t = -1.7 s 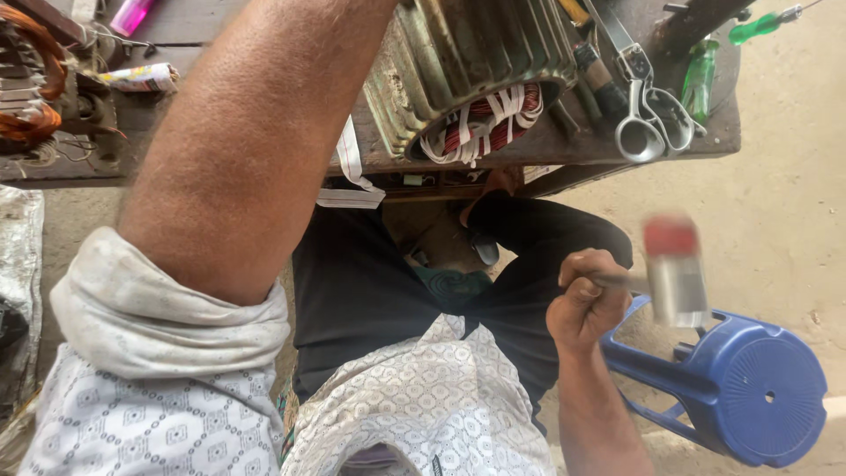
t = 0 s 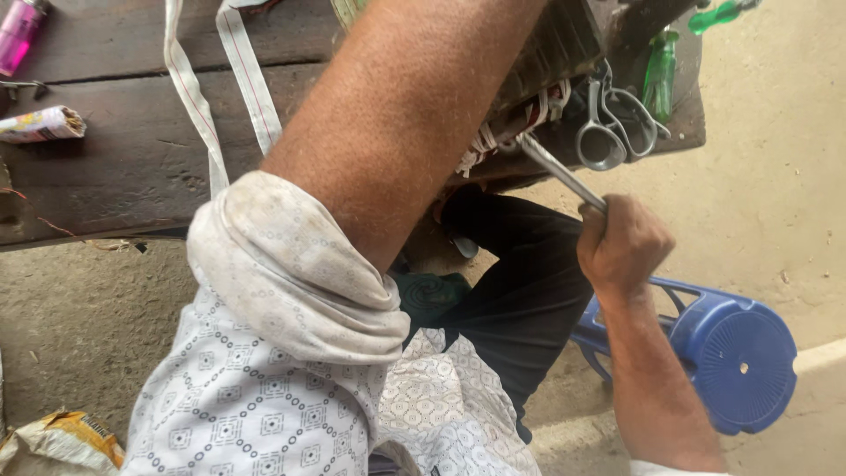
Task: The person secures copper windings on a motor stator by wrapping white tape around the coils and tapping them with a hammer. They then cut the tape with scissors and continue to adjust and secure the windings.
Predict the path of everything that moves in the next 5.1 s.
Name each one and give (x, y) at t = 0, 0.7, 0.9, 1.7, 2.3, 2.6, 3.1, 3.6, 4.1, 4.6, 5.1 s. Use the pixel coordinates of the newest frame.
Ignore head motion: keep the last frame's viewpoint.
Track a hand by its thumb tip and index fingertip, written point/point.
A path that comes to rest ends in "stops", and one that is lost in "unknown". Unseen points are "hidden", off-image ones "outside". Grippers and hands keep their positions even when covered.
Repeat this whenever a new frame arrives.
ribbed green motor stator: hidden hidden hidden (327, 143) (412, 143) (354, 122) (385, 70) (367, 68) (343, 73) (380, 81) (369, 109)
metal hammer with red tip: (560, 172) (555, 175) (540, 190) (559, 75) (603, 69) stops
loose strip of white cloth tape: (231, 106) (231, 106) (231, 106) (231, 106) (231, 106) (231, 106) (231, 106) (231, 106) (231, 106) (231, 106) (286, 233)
right hand: (596, 203)/(606, 220) (589, 215)/(592, 230) (560, 252)/(548, 259) (584, 146)/(600, 152) (475, 201)/(518, 147) (381, 270)/(475, 145) (488, 177)/(522, 87) (448, 220)/(460, 167) (428, 233)/(464, 179) (424, 236)/(502, 151) (426, 219)/(494, 166)

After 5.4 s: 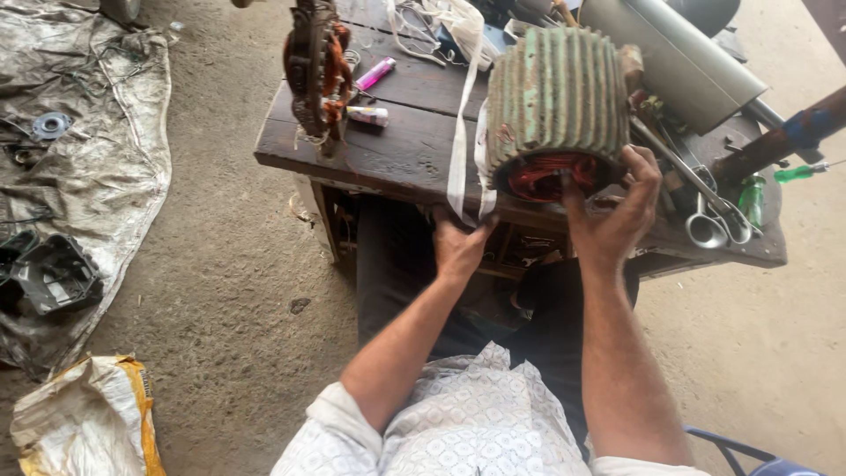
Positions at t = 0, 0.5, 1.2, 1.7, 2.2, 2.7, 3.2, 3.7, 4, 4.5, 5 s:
ribbed green motor stator: (555, 112) (573, 108) (563, 86) (584, 77) (571, 72) (571, 70) (578, 87) (587, 95) stops
loose strip of white cloth tape: (463, 198) (441, 91) (422, 15) stops
left hand: (494, 217)/(462, 206) (445, 102)/(438, 101) (464, 101)/(456, 95) (504, 66)/(506, 64) (444, 44)/(447, 38) (439, 27)/(438, 34) (474, 128)/(476, 121) (482, 200)/(479, 185) (508, 181)/(487, 128) (514, 178)/(500, 126) (495, 204)/(486, 197)
right hand: (568, 175)/(627, 153) (589, 173)/(643, 149) (580, 165)/(635, 127) (596, 153)/(659, 125) (576, 149)/(633, 112) (541, 164)/(610, 121) (570, 161)/(639, 110) (578, 231)/(592, 216) (581, 229)/(594, 214) (598, 202)/(615, 197) (571, 225)/(595, 214)

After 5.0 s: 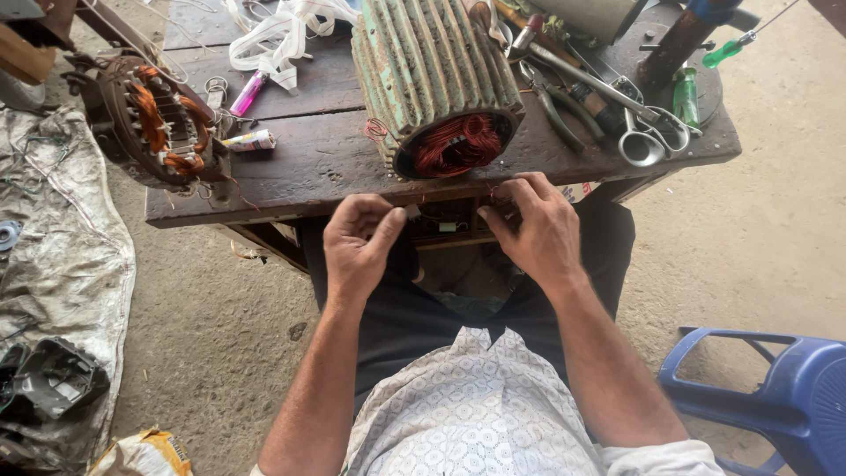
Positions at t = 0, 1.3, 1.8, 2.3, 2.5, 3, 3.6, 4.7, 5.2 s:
thin copper lead wire: (412, 209) (431, 225) (437, 237) (445, 279) (461, 278) (421, 282) (425, 241) (425, 288) (383, 271)
left hand: (399, 215)/(389, 211) (425, 252)/(418, 232) (435, 288)/(423, 246) (448, 413)/(453, 372) outside/(418, 460) (424, 218)/(430, 199) (411, 289)/(427, 271) (423, 236)/(424, 216) (365, 349)/(374, 337)
right hand: (484, 211)/(503, 194) (437, 252)/(436, 227) (457, 257)/(443, 243) (426, 199)/(423, 195) (429, 205)/(416, 185) (447, 357)/(419, 341) (459, 268)/(452, 244) (441, 384)/(438, 375) (463, 279)/(463, 267)

